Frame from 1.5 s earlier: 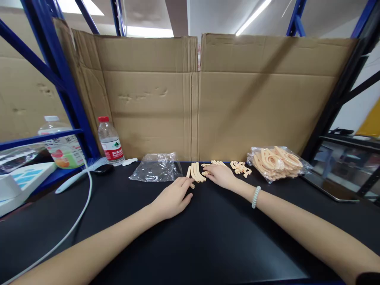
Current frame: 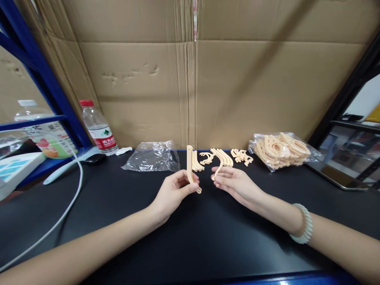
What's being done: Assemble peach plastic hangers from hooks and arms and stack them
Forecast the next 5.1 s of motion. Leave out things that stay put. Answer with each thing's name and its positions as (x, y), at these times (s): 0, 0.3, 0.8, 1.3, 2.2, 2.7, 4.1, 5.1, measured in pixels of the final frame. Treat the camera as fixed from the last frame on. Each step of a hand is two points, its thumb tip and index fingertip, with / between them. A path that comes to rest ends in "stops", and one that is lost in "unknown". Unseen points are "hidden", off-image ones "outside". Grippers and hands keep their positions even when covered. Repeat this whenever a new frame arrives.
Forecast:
peach plastic hanger arm: (190, 169) (183, 175) (182, 186) (185, 191) (185, 191) (184, 190) (185, 178) (186, 174)
peach plastic hanger hook: (220, 164) (222, 169) (218, 171) (214, 173) (217, 173) (217, 173) (214, 172) (205, 173)
left hand: (202, 185)/(196, 183) (201, 188)/(196, 183) (205, 193)/(198, 191) (208, 196)/(201, 196) (207, 194)/(202, 197) (208, 195)/(201, 197) (206, 187)/(197, 185) (207, 187)/(204, 186)
right hand: (214, 179)/(214, 169) (211, 185)/(211, 184) (211, 188)/(211, 188) (210, 189)/(211, 192) (210, 188)/(211, 191) (208, 189)/(210, 191) (208, 179)/(206, 183) (223, 163)/(221, 166)

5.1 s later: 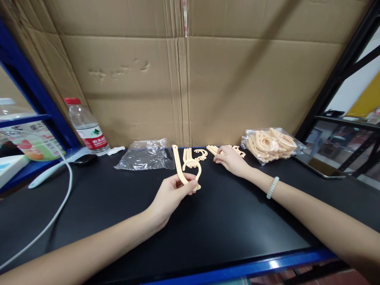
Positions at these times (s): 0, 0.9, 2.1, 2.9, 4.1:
peach plastic hanger arm: (180, 170) (177, 169) (179, 176) (174, 173) (171, 167)
peach plastic hanger hook: (199, 169) (197, 166) (191, 177) (188, 174) (190, 162)
peach plastic hanger arm: (214, 152) (202, 153) (206, 167) (204, 170) (214, 176)
left hand: (200, 182)/(198, 181) (200, 181)/(196, 180) (203, 190)/(201, 189) (200, 185)/(195, 187) (191, 175)/(185, 176)
right hand: (216, 159)/(215, 162) (215, 160)/(209, 162) (202, 186)/(198, 183) (199, 187)/(196, 185) (219, 173)/(222, 170)

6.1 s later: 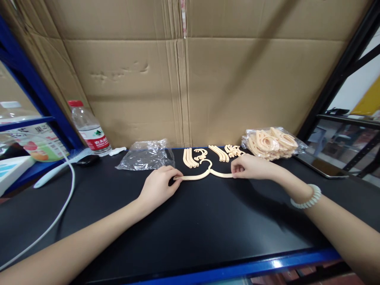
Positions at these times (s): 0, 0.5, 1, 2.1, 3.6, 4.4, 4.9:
left hand: (180, 178)/(182, 181) (179, 178)/(182, 180) (178, 178)/(182, 179) (175, 176)/(181, 172) (173, 176)/(178, 171) (174, 174)/(176, 180) (170, 170)/(173, 176)
right hand: (235, 176)/(235, 177) (235, 175)/(236, 177) (235, 175)/(236, 177) (230, 170)/(233, 172) (239, 162)/(237, 166) (237, 149)/(237, 154) (238, 145)/(235, 149)

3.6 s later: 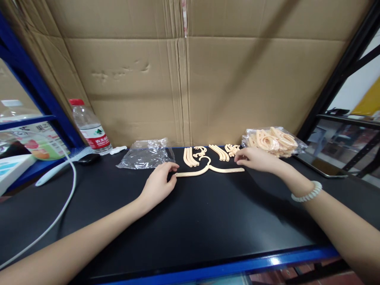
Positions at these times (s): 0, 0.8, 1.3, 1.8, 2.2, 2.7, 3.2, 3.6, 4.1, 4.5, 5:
peach plastic hanger arm: (185, 158) (185, 158) (185, 158) (185, 158) (183, 159) (180, 152) (184, 152) (188, 172) (189, 177) (189, 178) (189, 181)
peach plastic hanger hook: hidden hidden hidden hidden (201, 149) (202, 142) (204, 134) (220, 143) (221, 158) (218, 162) (217, 163)
left hand: (174, 175)/(179, 169) (174, 173)/(176, 179) (170, 168)/(174, 174) (179, 152)/(179, 156) (189, 152)/(186, 148) (188, 147)/(185, 143) (184, 148)/(183, 144) (191, 170)/(185, 169) (188, 176)/(184, 175) (189, 178)/(188, 176) (190, 180)/(189, 179)
right hand: (239, 161)/(237, 165) (237, 149)/(237, 153) (238, 144)/(235, 148) (216, 146)/(214, 149) (200, 148)/(204, 146) (205, 143)/(208, 144) (204, 138)/(206, 140) (207, 155)/(210, 154) (215, 173)/(215, 176) (213, 177)/(215, 179) (213, 179)/(214, 180)

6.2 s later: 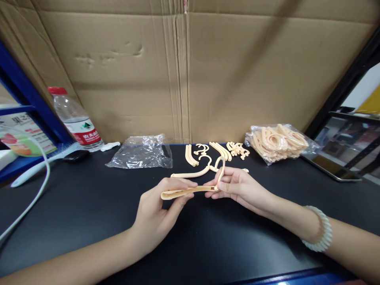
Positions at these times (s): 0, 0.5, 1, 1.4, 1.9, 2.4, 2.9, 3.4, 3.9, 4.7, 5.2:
peach plastic hanger arm: (189, 191) (188, 189) (186, 185) (186, 184) (185, 182) (177, 182) (173, 177) (171, 176) (165, 177) (168, 180) (170, 183)
peach plastic hanger hook: (223, 166) (225, 167) (227, 167) (228, 167) (219, 169) (216, 173) (210, 165) (207, 164) (208, 165) (202, 169) (197, 180)
peach plastic hanger arm: (218, 149) (218, 149) (218, 149) (218, 149) (218, 149) (218, 149) (219, 148) (225, 149) (224, 151) (226, 158) (218, 167)
left hand: (187, 194)/(191, 192) (189, 191)/(191, 189) (191, 181)/(187, 184) (190, 176)/(182, 181) (204, 189)/(196, 180) (205, 194)/(205, 190) (200, 186)/(199, 184) (197, 184)/(199, 180) (193, 186)/(199, 179) (200, 191)/(194, 187) (203, 201)/(198, 195)
right hand: (215, 184)/(217, 183) (213, 184)/(217, 184) (213, 184)/(218, 185) (213, 186)/(217, 186) (209, 186)/(211, 185) (222, 158)/(217, 159) (224, 158)/(218, 156) (226, 148)/(222, 150) (240, 141)/(235, 141) (213, 177)/(212, 176) (206, 190)/(202, 187)

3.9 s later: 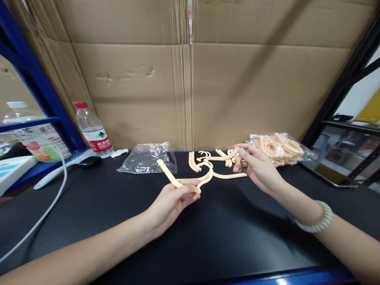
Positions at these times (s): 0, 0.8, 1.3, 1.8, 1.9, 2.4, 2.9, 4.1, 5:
peach plastic hanger arm: (173, 180) (176, 183) (178, 185) (180, 187) (178, 186) (174, 184) (173, 182) (194, 186) (194, 182)
peach plastic hanger hook: (211, 169) (206, 173) (201, 183) (200, 188) (199, 187) (201, 180) (203, 170) (213, 168) (213, 168)
peach plastic hanger arm: (224, 158) (226, 163) (220, 172) (217, 177) (215, 177) (212, 173) (223, 179) (229, 184) (229, 181)
left hand: (198, 189)/(203, 182) (204, 192)/(198, 189) (207, 200)/(202, 196) (207, 205)/(203, 204) (208, 204)/(202, 202) (207, 195)/(199, 199) (203, 189)/(201, 190) (184, 184)/(185, 187) (179, 180)/(185, 181)
right hand: (238, 148)/(235, 149) (215, 180)/(214, 180) (209, 191)/(206, 189) (207, 198)/(204, 198) (206, 198)/(204, 199) (205, 200)/(201, 195) (209, 190)/(210, 187) (238, 183)/(241, 182) (239, 178)/(235, 170)

